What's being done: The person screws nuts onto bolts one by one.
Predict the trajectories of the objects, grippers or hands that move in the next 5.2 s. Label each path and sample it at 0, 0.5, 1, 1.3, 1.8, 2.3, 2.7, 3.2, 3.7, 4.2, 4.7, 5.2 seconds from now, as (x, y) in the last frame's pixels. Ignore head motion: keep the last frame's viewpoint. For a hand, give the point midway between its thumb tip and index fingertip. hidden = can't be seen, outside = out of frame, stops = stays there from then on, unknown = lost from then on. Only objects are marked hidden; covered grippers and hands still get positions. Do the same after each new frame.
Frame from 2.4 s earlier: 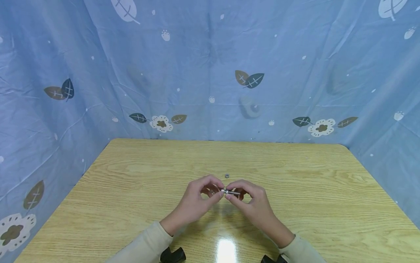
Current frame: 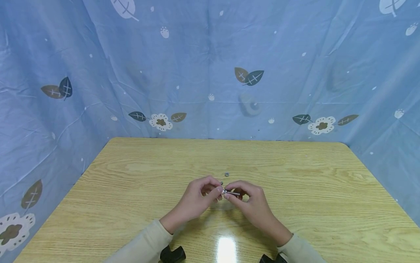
large silver bolt: (230, 193) (230, 193) (230, 193) (230, 194) (230, 195) (226, 191) (223, 188) (222, 189) (220, 195) (220, 199) stops
large silver hex nut: (225, 192) (225, 192) (224, 191) (224, 193) (224, 193) (221, 191) (218, 188) (217, 189) (216, 195) (215, 199) stops
left hand: (224, 191) (225, 193) (225, 192) (225, 193) (224, 193) (221, 192) (218, 188) (219, 192) (216, 198) (215, 202) (215, 204) (213, 197)
right hand: (226, 193) (226, 194) (225, 194) (225, 196) (225, 196) (225, 193) (231, 190) (230, 192) (228, 197) (227, 201) (227, 202) (229, 197)

